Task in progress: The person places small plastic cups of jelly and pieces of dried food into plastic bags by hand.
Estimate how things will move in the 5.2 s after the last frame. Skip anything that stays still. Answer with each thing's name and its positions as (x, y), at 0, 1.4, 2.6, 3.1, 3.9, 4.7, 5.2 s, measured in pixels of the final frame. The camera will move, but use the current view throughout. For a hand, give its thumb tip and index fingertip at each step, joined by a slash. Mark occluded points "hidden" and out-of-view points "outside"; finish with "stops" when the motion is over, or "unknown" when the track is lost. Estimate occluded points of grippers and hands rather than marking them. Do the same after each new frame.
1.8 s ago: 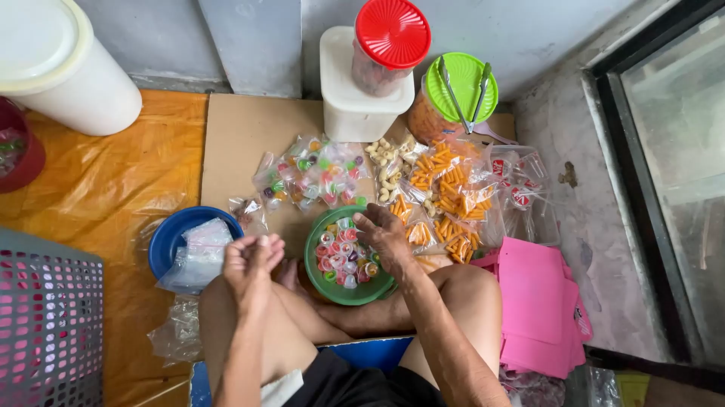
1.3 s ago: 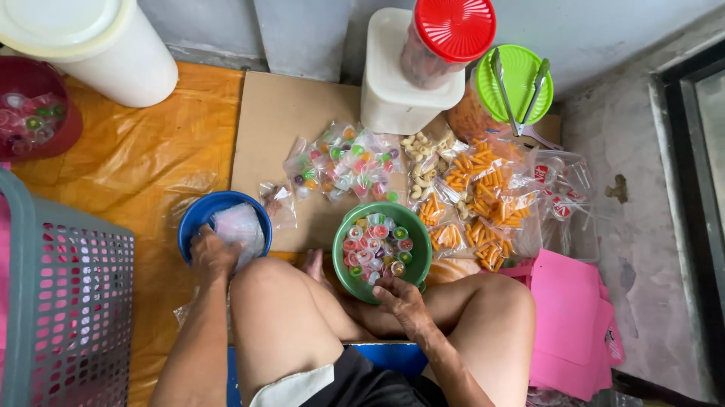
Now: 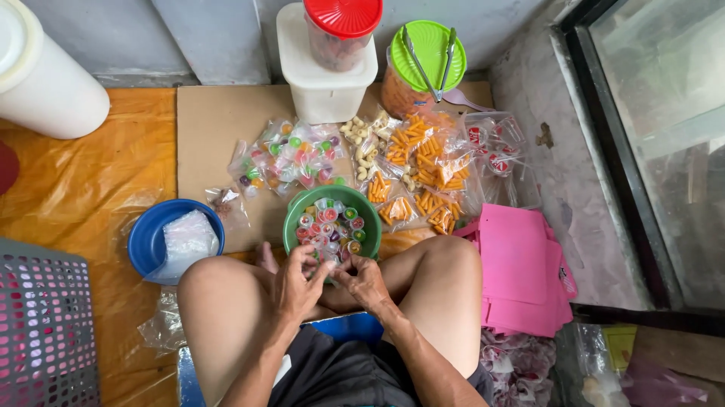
clear plastic bag: (326, 267) (284, 245) (287, 235) (300, 231) (309, 239) (290, 242) (290, 242)
green jelly cup: hidden hidden (329, 242) (316, 235) hidden (284, 246) (284, 246)
white jelly cup: hidden hidden hidden hidden (306, 232) (282, 233) (282, 234)
left hand: (332, 265)/(312, 250) (299, 231)/(301, 238) (309, 231)/(304, 232) (321, 236)/(317, 233) (316, 235)/(308, 228) (310, 234)/(288, 234) (310, 229)/(294, 234)
right hand: (334, 275)/(337, 277) (336, 252)/(333, 248) (341, 241)/(339, 242) (325, 241)/(327, 241) (330, 254)/(318, 253) (335, 218)/(337, 216) (331, 244)/(327, 244)

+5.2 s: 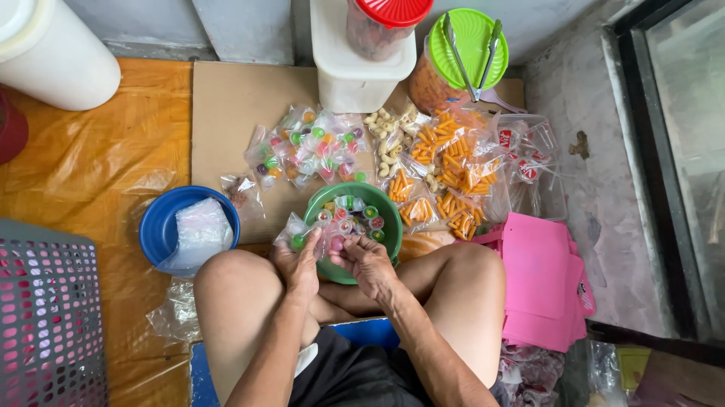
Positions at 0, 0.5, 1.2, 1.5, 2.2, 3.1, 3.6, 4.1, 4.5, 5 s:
clear plastic bag: (304, 237) (313, 238) (301, 238) (299, 238) (305, 242) (320, 244) (325, 244) (340, 251) (346, 264) (351, 262)
green jelly cup: (297, 241) (307, 241) (295, 245) (294, 243) (297, 249) (310, 251) (320, 254) (336, 263) hidden hidden
orange jelly cup: hidden hidden hidden (339, 211) (340, 233) (340, 242) (337, 243) (347, 256) hidden hidden
left hand: (325, 225)/(307, 229) (335, 231)/(311, 226) (320, 229)/(296, 230) (322, 227)/(299, 228) (323, 231)/(303, 232) (339, 242)/(307, 229) (318, 239)/(297, 232) (333, 248)/(325, 242) (349, 257)/(344, 255) (344, 250)/(344, 248)
right hand: (346, 242)/(342, 241) (346, 234)/(344, 238) (337, 204)/(340, 206) (348, 215)/(345, 216) (348, 240)/(348, 243) (344, 249)/(345, 250) (352, 248)/(351, 250) (360, 243)/(358, 250) (362, 252)/(367, 241) (359, 249)/(367, 238)

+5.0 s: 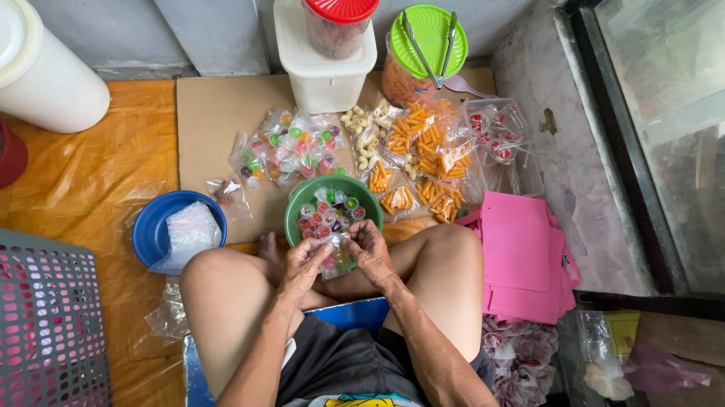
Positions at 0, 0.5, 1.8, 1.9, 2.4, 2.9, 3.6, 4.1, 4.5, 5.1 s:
clear plastic bag: (335, 256) (334, 261) (332, 255) (332, 255) (333, 258) (337, 248) (331, 265) (296, 172) (297, 158) (297, 158)
green jelly cup: hidden hidden hidden hidden hidden hidden (334, 282) (310, 175) (301, 170) hidden
left hand: (329, 245)/(329, 244) (333, 250)/(332, 247) (332, 249)/(330, 246) (332, 250)/(332, 246) (331, 250)/(331, 247) (319, 242)/(320, 241) (324, 244)/(324, 248) (255, 169)/(260, 165) (185, 190)/(185, 194) (172, 248)/(160, 244)
right hand: (342, 242)/(350, 232) (340, 248)/(347, 235) (337, 247)/(349, 236) (336, 247)/(347, 236) (334, 251)/(348, 237) (349, 237)/(363, 229) (333, 249)/(347, 238) (375, 229)/(384, 224) (366, 232)/(372, 230) (357, 235)/(363, 235)

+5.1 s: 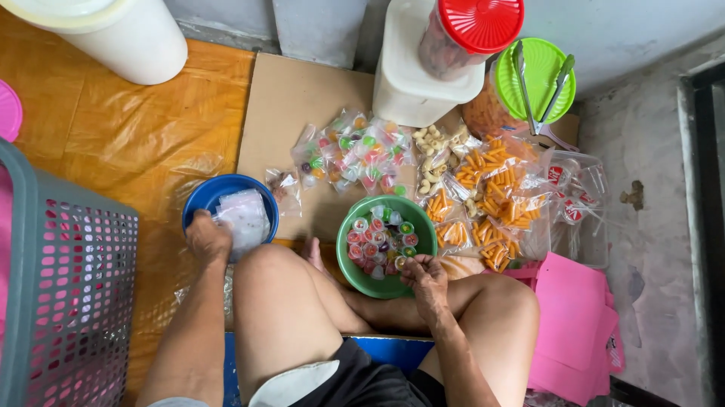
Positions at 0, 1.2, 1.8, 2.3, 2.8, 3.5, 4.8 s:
clear plastic bag: (232, 223) (377, 288) (387, 262) (349, 252) (342, 250) (336, 241) (338, 241)
green jelly cup: hidden (413, 234) (413, 234) (399, 243) (383, 253) (345, 236) (345, 236)
left hand: (220, 221)/(209, 214) (383, 306)/(369, 273) (383, 281)/(364, 284) (352, 242)/(317, 241) (342, 232)/(321, 239) (349, 234)/(342, 231) (359, 240)/(348, 236)
right hand: (410, 259)/(415, 259) (374, 282)/(375, 290) (407, 267)/(415, 260) (412, 231)/(411, 228) (387, 262)/(388, 268) (392, 246)/(388, 239) (381, 238)/(385, 236)

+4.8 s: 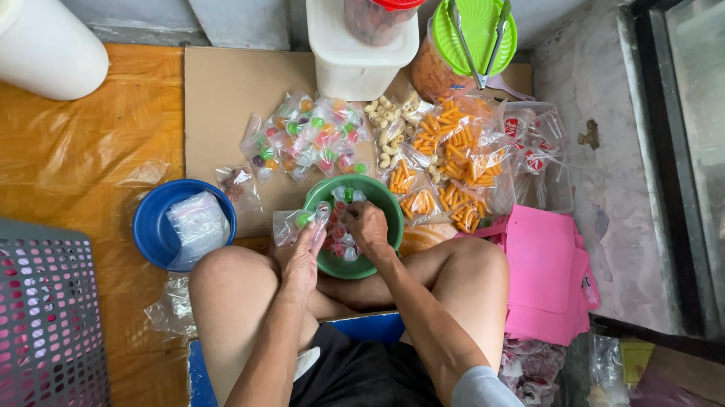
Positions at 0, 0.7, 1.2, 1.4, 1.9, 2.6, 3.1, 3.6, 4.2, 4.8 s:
clear plastic bag: (299, 226) (294, 227) (302, 226) (303, 225) (302, 225) (307, 225) (321, 233) (325, 243) stops
green jelly cup: (304, 219) (297, 218) (305, 218) (305, 217) (303, 216) (310, 217) (324, 228) (327, 240) stops
white jelly cup: hidden hidden (326, 223) (323, 223) (322, 222) (330, 223) (348, 233) (348, 243) stops
left hand: (319, 221)/(309, 220) (290, 218)/(292, 218) (314, 221)/(306, 220) (309, 222)/(305, 226) (307, 222)/(302, 221) (323, 224)/(311, 216) (341, 239)/(328, 226) (345, 254)/(330, 236) stops
right hand: (343, 215)/(348, 213) (324, 208)/(328, 211) (336, 217)/(335, 223) (332, 217)/(328, 215) (332, 224)/(331, 219) (340, 226)/(341, 220) (355, 239)/(352, 223) (354, 250)/(352, 239) (361, 242)/(358, 238) (358, 247)/(357, 250)

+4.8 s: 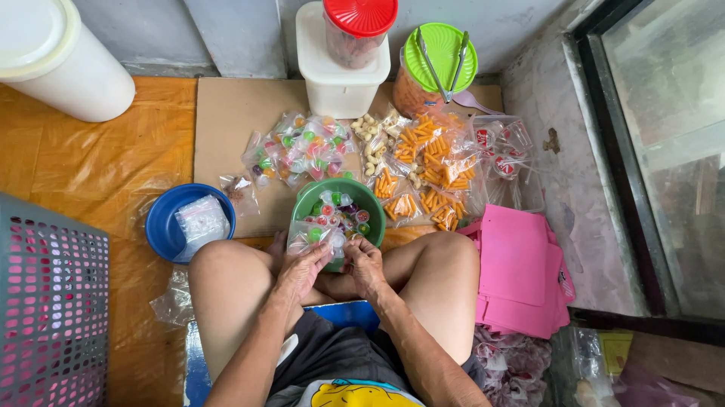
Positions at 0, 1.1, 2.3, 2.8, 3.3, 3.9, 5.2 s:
clear plastic bag: (315, 241) (320, 245) (307, 235) (307, 237) (300, 236) (298, 234) (307, 229)
green jelly cup: (315, 235) (321, 239) (299, 227) (297, 230) (290, 228) (287, 227) (295, 221)
orange jelly cup: hidden hidden (355, 238) (355, 238) hidden hidden (317, 233)
left hand: (330, 243)/(315, 232) (336, 244)/(329, 236) (319, 234)/(313, 227) (313, 236)/(283, 225) (303, 224)/(299, 224) (313, 228)/(305, 228) (308, 223)/(310, 228)
right hand: (344, 245)/(344, 248) (347, 244)/(350, 243) (333, 253)/(324, 253) (332, 255)/(324, 262) (359, 236)/(361, 233) (354, 238)/(354, 239) (317, 242)/(323, 243)

